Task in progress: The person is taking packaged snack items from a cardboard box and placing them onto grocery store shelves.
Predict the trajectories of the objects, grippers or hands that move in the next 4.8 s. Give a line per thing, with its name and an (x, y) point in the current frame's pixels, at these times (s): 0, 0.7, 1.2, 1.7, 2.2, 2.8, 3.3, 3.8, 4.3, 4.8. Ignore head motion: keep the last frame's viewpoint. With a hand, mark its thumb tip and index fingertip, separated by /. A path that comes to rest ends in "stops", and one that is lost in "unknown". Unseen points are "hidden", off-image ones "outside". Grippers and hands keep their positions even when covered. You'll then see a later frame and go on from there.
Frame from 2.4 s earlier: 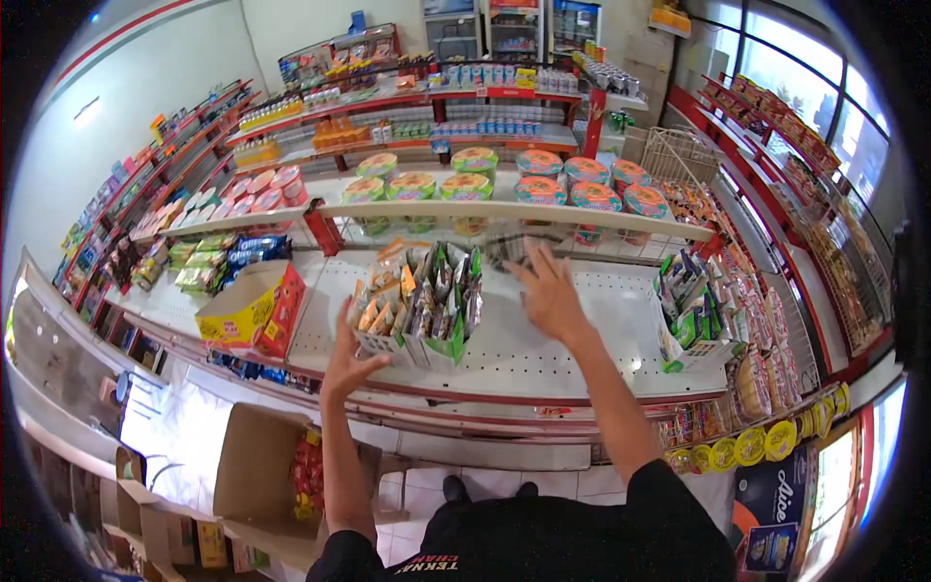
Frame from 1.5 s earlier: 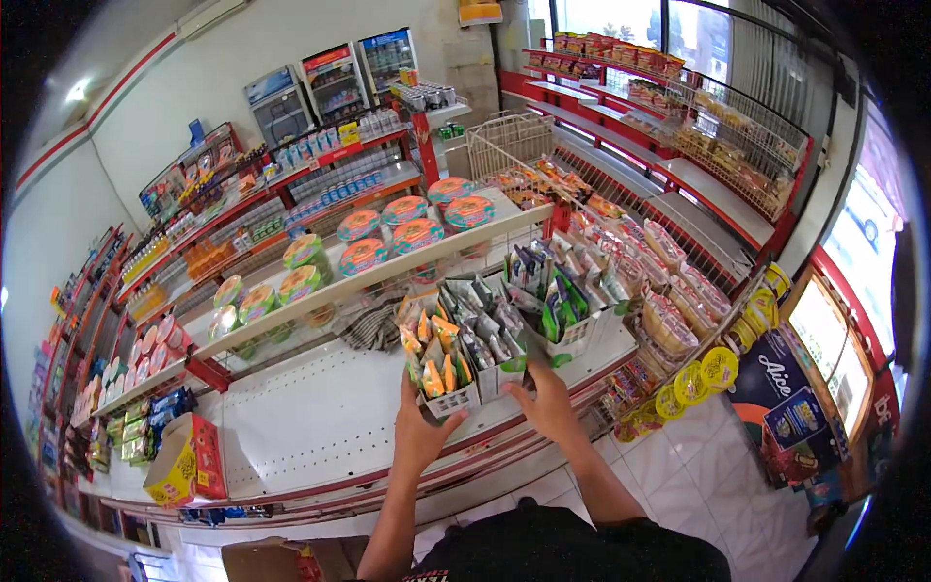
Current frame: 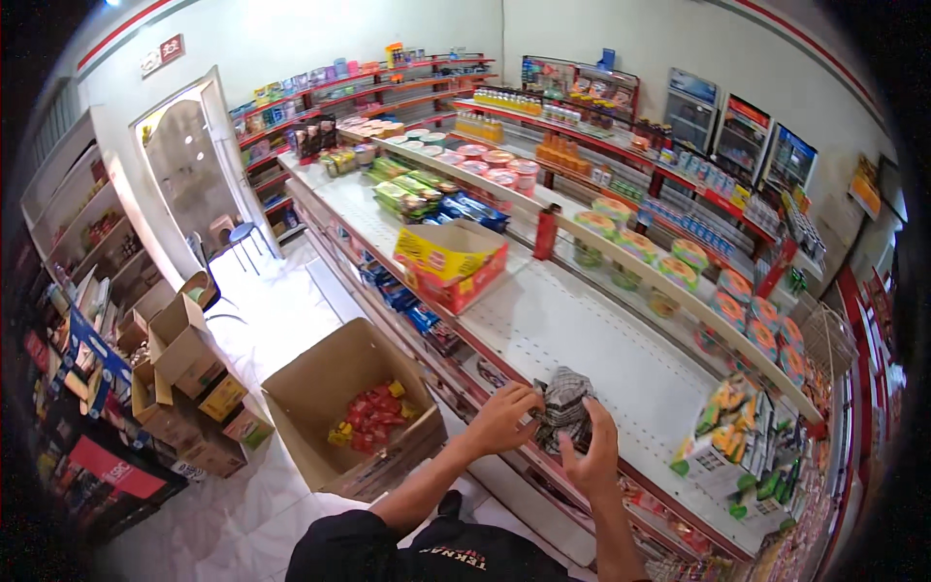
checkered gray cloth: (563, 407) (472, 355) (497, 381) (595, 466) (575, 479) (459, 462) (366, 434) (385, 419) (383, 422) (401, 407)
yellow display box: (448, 250) (445, 254) (520, 266) (644, 382) (653, 388) stops
left hand: (534, 423)/(539, 408) (428, 269)/(412, 232) (476, 323)/(445, 285) (600, 421)/(596, 385) (571, 416)/(567, 399) (470, 479)/(466, 447) (377, 406)/(394, 415) (382, 409)/(391, 410) (379, 412)/(388, 424) (395, 427)/(396, 409)
right hand: (566, 434)/(587, 403) (492, 353)/(498, 345) (526, 372)/(548, 338) (611, 465)/(640, 447) (571, 489)/(582, 477) (467, 457)/(483, 451) (399, 438)/(395, 422) (422, 411)/(424, 406) (420, 411)/(418, 410) (424, 395)/(426, 404)

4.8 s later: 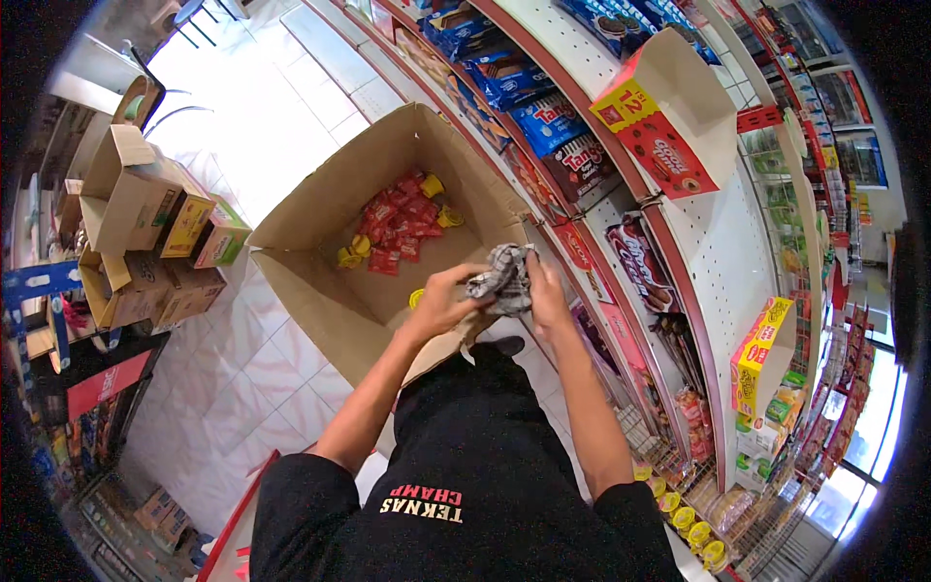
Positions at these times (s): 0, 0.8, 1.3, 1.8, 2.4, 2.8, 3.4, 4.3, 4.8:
checkered gray cloth: (503, 279) (475, 268) (492, 250) (477, 271) (485, 277) (478, 277) (466, 274) (471, 286) (480, 290)
small yellow snack cup: (417, 300) (417, 300) (417, 300) (417, 300) (417, 300) (417, 300) (422, 301) (427, 304) (440, 284)
left hand: (489, 306)/(484, 270) (419, 238)/(422, 227) (492, 291)/(472, 248) (437, 231)/(449, 222) (462, 280)/(455, 260) (452, 250)/(452, 256) (440, 235)/(454, 242) (428, 304)/(423, 299) (431, 285)/(429, 284)
right hand: (528, 253)/(515, 254) (528, 269)/(533, 253) (519, 234)/(510, 223) (500, 261)/(513, 232) (512, 281)/(520, 261) (487, 274)/(486, 258) (453, 267)/(462, 250) (463, 284)/(481, 269) (470, 289)/(485, 274)

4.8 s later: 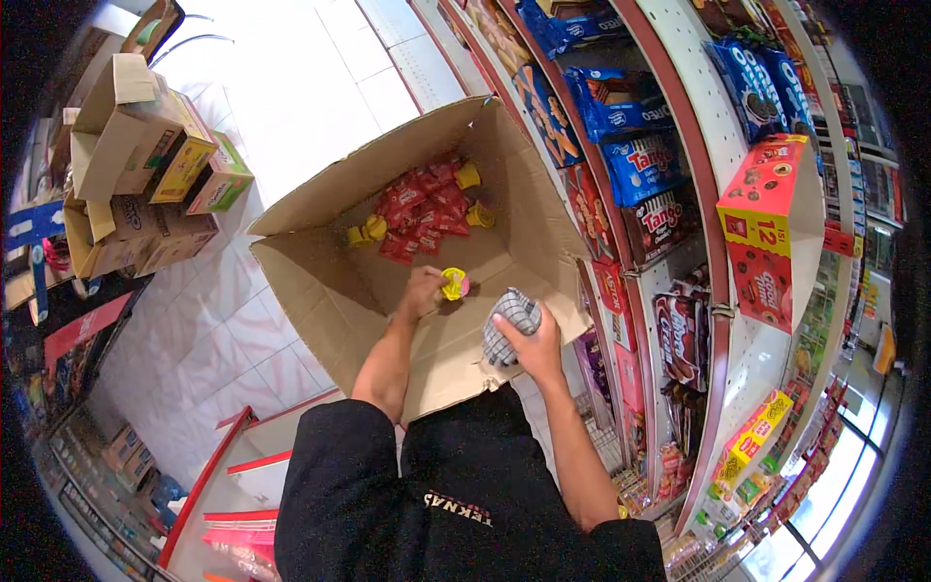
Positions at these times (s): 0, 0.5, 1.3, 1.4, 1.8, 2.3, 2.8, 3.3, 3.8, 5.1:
checkered gray cloth: (509, 323) (544, 292) (668, 461) (670, 480) (672, 496) (682, 487) (675, 498) (664, 505) (684, 489) (673, 507)
small yellow snack cup: (454, 284) (518, 263) (674, 432) (675, 453) (678, 474) (665, 488) (688, 469) (684, 481) (677, 481) (696, 484)
left hand: (445, 282)/(442, 281) (520, 276)/(521, 247) (637, 437)/(682, 408) (641, 454)/(685, 428) (648, 475)/(685, 458) (643, 478)/(684, 466) (643, 472)/(687, 462) (652, 477)/(688, 464) (649, 473)/(688, 460) (657, 479)/(694, 472)
right hand: (500, 320)/(518, 305) (531, 292)/(559, 271) (641, 475)/(680, 468) (648, 487)/(685, 481) (648, 505)/(676, 502) (657, 498)/(685, 493) (651, 506)/(677, 504) (647, 511)/(675, 505) (656, 499)/(691, 490) (656, 512)/(679, 509)

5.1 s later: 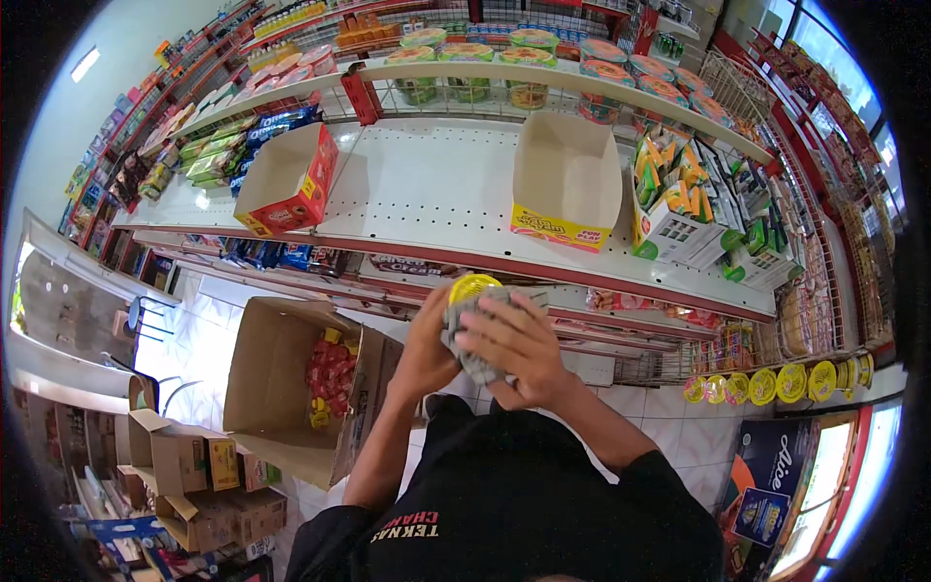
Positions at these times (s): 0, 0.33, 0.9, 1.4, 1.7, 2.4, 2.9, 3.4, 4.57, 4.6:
checkered gray cloth: (480, 335) (513, 304) (502, 312) (502, 314) (509, 316) (513, 312) (507, 330) (514, 337) (572, 329) (577, 327)
small yellow snack cup: (471, 292) (449, 296) (468, 316) (474, 320) (473, 320) (479, 311) (462, 304) (479, 303) (525, 240) (533, 228)
left hand: (471, 338)/(475, 290) (445, 304)/(439, 274) (468, 329)/(465, 300) (464, 327)/(465, 296) (464, 327)/(468, 295) (477, 330)/(456, 276) (462, 321)/(442, 275) (484, 336)/(464, 277) (529, 269)/(507, 209) (538, 260)/(520, 200)
right hand: (494, 359)/(472, 328) (518, 329)/(511, 285) (506, 335)/(501, 295) (509, 336)/(507, 295) (508, 334)/(506, 296) (514, 323)/(518, 287) (513, 343)/(518, 305) (505, 386)/(500, 336) (572, 338)/(583, 297) (576, 337)/(587, 298)

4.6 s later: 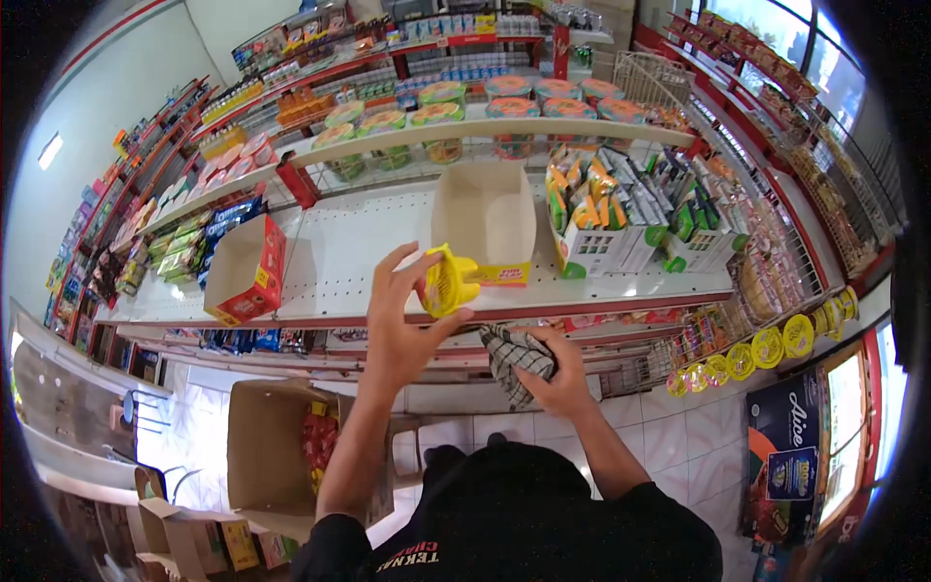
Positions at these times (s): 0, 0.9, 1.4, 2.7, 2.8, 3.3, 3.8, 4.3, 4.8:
checkered gray cloth: (515, 359) (539, 353) (515, 354) (327, 468) (325, 469) (319, 454) (332, 415) (311, 388) (315, 376)
small yellow snack cup: (448, 281) (508, 260) (508, 258) hidden hidden hidden hidden hidden (506, 256)
small yellow snack cup: (320, 489) (320, 489) (320, 489) (320, 489) (320, 489) (337, 486) (280, 430) (262, 407) (280, 375)
left hand: (461, 309)/(430, 259) (519, 284)/(505, 246) (499, 291)/(495, 265) (337, 476)/(342, 482) (339, 479)/(342, 485) (348, 484)/(347, 490) (300, 438)/(299, 433) (305, 420)/(299, 403) (326, 395)/(319, 371)
right hand: (517, 369)/(518, 331) (538, 358)/(545, 326) (513, 357)/(517, 327) (323, 465)/(328, 455) (319, 465)/(325, 455) (312, 447)/(318, 443) (318, 411)/(335, 395) (306, 398)/(315, 379) (331, 396)/(312, 359)

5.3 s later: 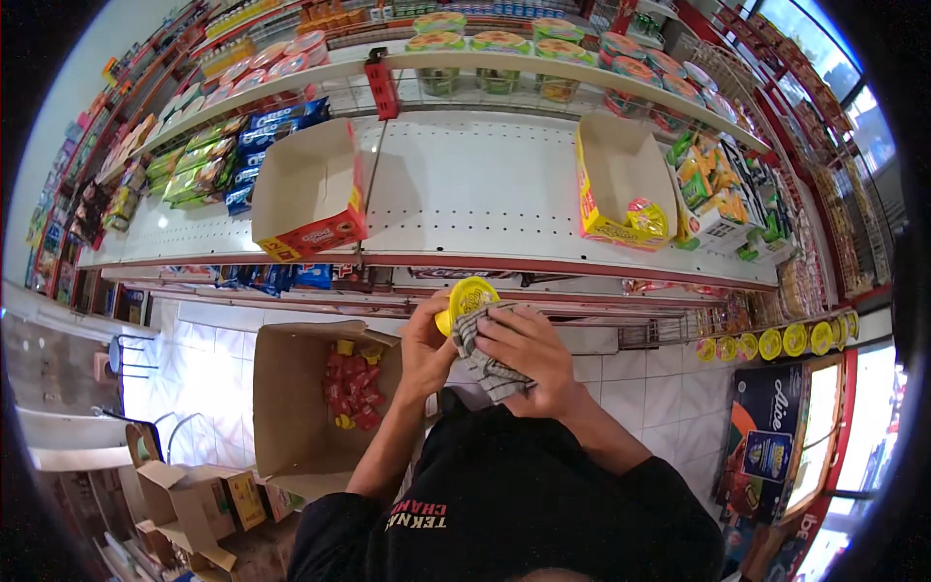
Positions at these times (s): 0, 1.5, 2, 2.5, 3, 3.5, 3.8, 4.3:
checkered gray cloth: (489, 351) (581, 350) (616, 340) (644, 328) (651, 312) (649, 306) (647, 315) (617, 313)
small yellow snack cup: (467, 306) (562, 299) (601, 307) (616, 320) (620, 308) (615, 299) (613, 306) (586, 270)
left hand: (470, 339)/(454, 304) (555, 339)/(547, 302) (587, 348)/(592, 318) (601, 346)/(613, 318) (608, 338)/(611, 306) (605, 328)/(602, 295) (600, 328)/(600, 297) (578, 290)/(569, 254)
right hand: (506, 366)/(491, 320) (573, 364)/(586, 319) (606, 357)/(621, 321) (632, 348)/(647, 316) (639, 334)/(654, 296) (642, 324)/(650, 286) (643, 326)/(652, 291) (614, 325)/(630, 284)

